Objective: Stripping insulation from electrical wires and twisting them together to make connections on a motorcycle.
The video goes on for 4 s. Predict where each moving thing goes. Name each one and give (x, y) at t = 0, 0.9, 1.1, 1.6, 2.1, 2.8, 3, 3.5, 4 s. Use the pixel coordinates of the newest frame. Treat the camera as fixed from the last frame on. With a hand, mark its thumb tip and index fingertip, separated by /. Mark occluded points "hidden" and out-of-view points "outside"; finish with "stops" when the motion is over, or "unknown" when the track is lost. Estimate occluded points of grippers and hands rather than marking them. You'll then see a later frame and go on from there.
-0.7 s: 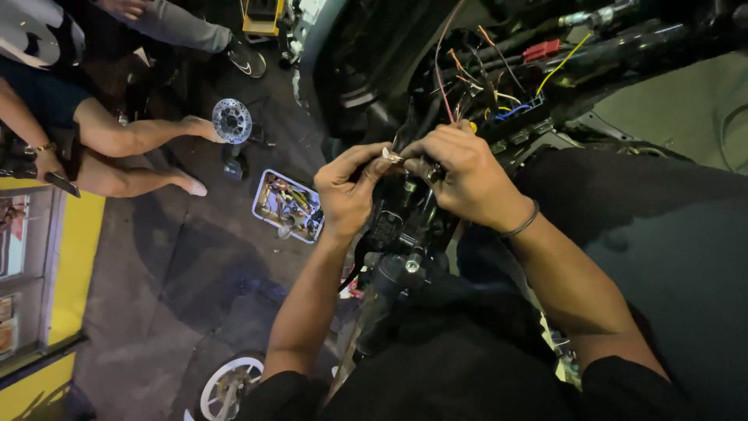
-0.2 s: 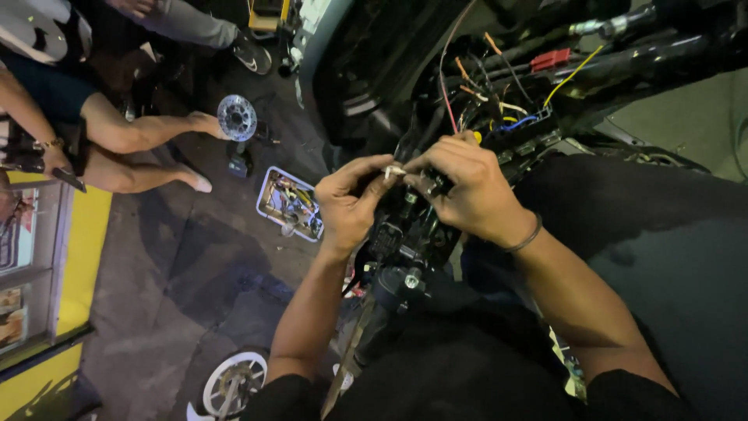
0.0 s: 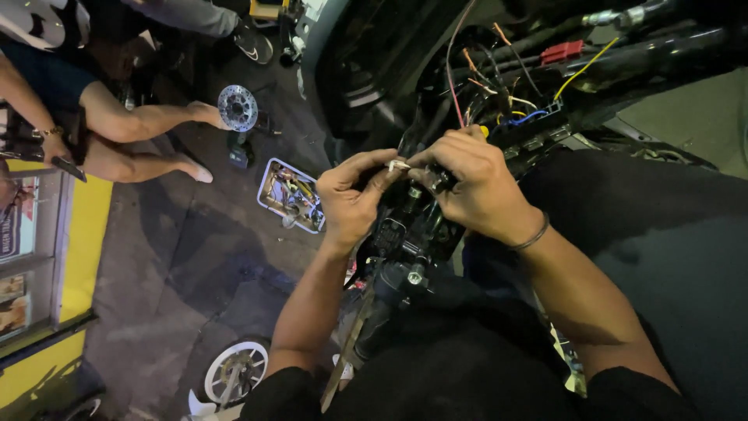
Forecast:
small white wire connector: (396, 166) (394, 166) (394, 165) (395, 166) (397, 173) (343, 157) (344, 179) hidden hidden
left hand: (399, 167)/(395, 154) (402, 165)/(398, 153) (401, 165)/(397, 153) (400, 168)/(398, 154) (396, 172)/(399, 163) (352, 163)/(349, 144) (375, 183)/(369, 164) (391, 177)/(386, 177) (398, 163)/(394, 160)

